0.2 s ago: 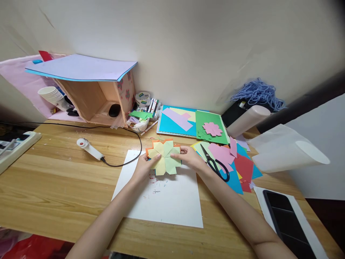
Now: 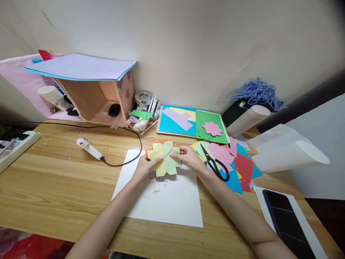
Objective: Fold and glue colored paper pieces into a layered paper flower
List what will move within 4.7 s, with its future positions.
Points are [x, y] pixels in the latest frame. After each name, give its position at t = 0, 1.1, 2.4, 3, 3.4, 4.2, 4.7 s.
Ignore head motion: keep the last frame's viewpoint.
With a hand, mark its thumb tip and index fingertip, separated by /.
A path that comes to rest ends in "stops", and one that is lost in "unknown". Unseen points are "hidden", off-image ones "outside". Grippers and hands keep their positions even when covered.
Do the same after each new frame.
layered paper flower with pale yellow top: [164, 158] [161, 155] [158, 152] [148, 146] [149, 149] [153, 153] [150, 151]
left hand: [164, 157]/[162, 152] [161, 155]/[158, 149] [158, 153]/[155, 147] [149, 148]/[145, 143] [148, 147]/[147, 144] [150, 150]/[152, 149] [145, 146]/[148, 147]
right hand: [172, 155]/[169, 151] [168, 162]/[165, 153] [166, 160]/[164, 157] [176, 150]/[178, 153] [207, 127]/[207, 131] [132, 115]/[134, 117] [141, 111]/[142, 116]

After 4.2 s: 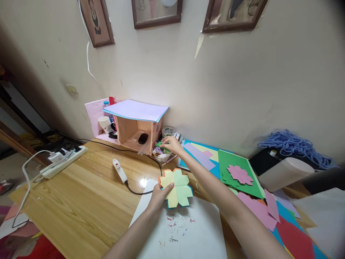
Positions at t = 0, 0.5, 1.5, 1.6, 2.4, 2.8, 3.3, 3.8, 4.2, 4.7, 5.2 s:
layered paper flower with pale yellow top: [176, 187] [173, 184] [176, 186] [176, 186] [175, 186] [161, 192] [88, 185] [97, 180] [102, 181] stops
white hot glue gun: [120, 170] [120, 170] [120, 170] [120, 170] [120, 170] [120, 170] [120, 173] [127, 170] [123, 183] [121, 185] [125, 179]
left hand: [174, 183]/[174, 182] [169, 177]/[170, 179] [166, 175]/[172, 184] [173, 181]/[174, 183] [174, 183]/[174, 184] [155, 187]/[158, 186] [78, 189]/[80, 188] [88, 182]/[90, 182] [94, 182]/[96, 181] [88, 182]/[93, 180] [91, 182]/[94, 180]
right hand: [160, 146]/[161, 147] [169, 144]/[169, 148] [177, 177]/[178, 175] [177, 177]/[178, 174] [177, 178]/[178, 175] [167, 177]/[164, 176] [120, 180]/[126, 172] [125, 177]/[126, 176] [120, 193]/[125, 196] [120, 191]/[118, 200] [125, 183]/[119, 189]

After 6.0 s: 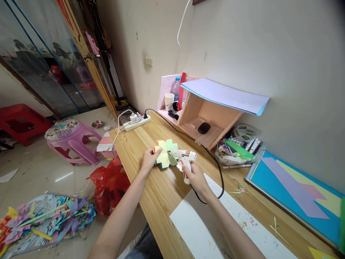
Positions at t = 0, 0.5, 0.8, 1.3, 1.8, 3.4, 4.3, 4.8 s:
layered paper flower with pale yellow top: [167, 153] [166, 154] [164, 152] [165, 152] [167, 153] [151, 143] [154, 145] [154, 145]
left hand: [163, 150]/[162, 150] [163, 150]/[162, 150] [161, 149]/[160, 148] [161, 149]/[161, 149] [163, 150]/[162, 149] [145, 143]/[144, 142] [148, 144]/[147, 144] [148, 144]/[147, 144]
right hand: [183, 165]/[185, 174] [182, 164]/[186, 176] [182, 165]/[186, 177] [183, 166]/[184, 174] [182, 166]/[186, 176] [201, 140]/[197, 139] [202, 145]/[200, 147] [193, 144]/[193, 139]

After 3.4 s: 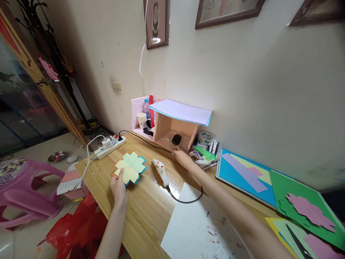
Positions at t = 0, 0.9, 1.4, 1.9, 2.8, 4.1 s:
right hand: [177, 153]/[173, 153] [179, 157]/[177, 159] [170, 158]/[170, 153] [169, 152]/[169, 148] [221, 164]/[217, 160] [212, 171]/[211, 166]

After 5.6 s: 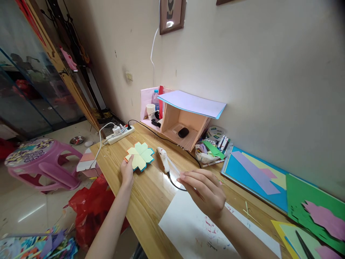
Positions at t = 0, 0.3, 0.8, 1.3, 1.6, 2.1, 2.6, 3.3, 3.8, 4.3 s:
layered paper flower with pale yellow top: [140, 156] [140, 156] [140, 156] [142, 157] [145, 159] [148, 161] stops
long translucent glue stick: [176, 169] [177, 169] [176, 173] [191, 160] [206, 161] [196, 157] [196, 157] [194, 154] [197, 157] [196, 157]
left hand: [134, 156]/[134, 155] [134, 156]/[134, 154] [134, 155]/[134, 155] [136, 156]/[135, 156] [139, 157]/[139, 157] [143, 158]/[143, 159] stops
right hand: [184, 179]/[182, 179] [181, 176]/[184, 178] [188, 178]/[190, 164] [165, 160]/[165, 163] [163, 165]/[164, 171] [161, 169]/[160, 173] [161, 170]/[164, 177] stops

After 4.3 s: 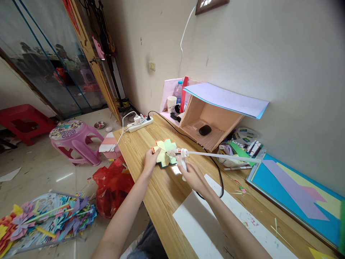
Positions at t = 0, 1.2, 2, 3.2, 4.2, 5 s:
layered paper flower with pale yellow top: [165, 153] [161, 174] [276, 226] [260, 206] [251, 206] [256, 217]
white hot glue gun: [181, 155] [175, 141] [188, 145] stops
long translucent glue stick: [225, 157] [185, 147] hidden hidden hidden hidden
pink paper flower cutout: outside outside outside outside outside [300, 229]
left hand: [160, 148]/[160, 149] [156, 171]/[157, 169] [269, 209]/[266, 210] [256, 200]/[253, 197] [248, 194]/[252, 197] [248, 198]/[253, 200]
right hand: [180, 165]/[184, 172] [175, 145]/[175, 148] outside outside [308, 222]/[309, 225] [276, 211]/[278, 212]

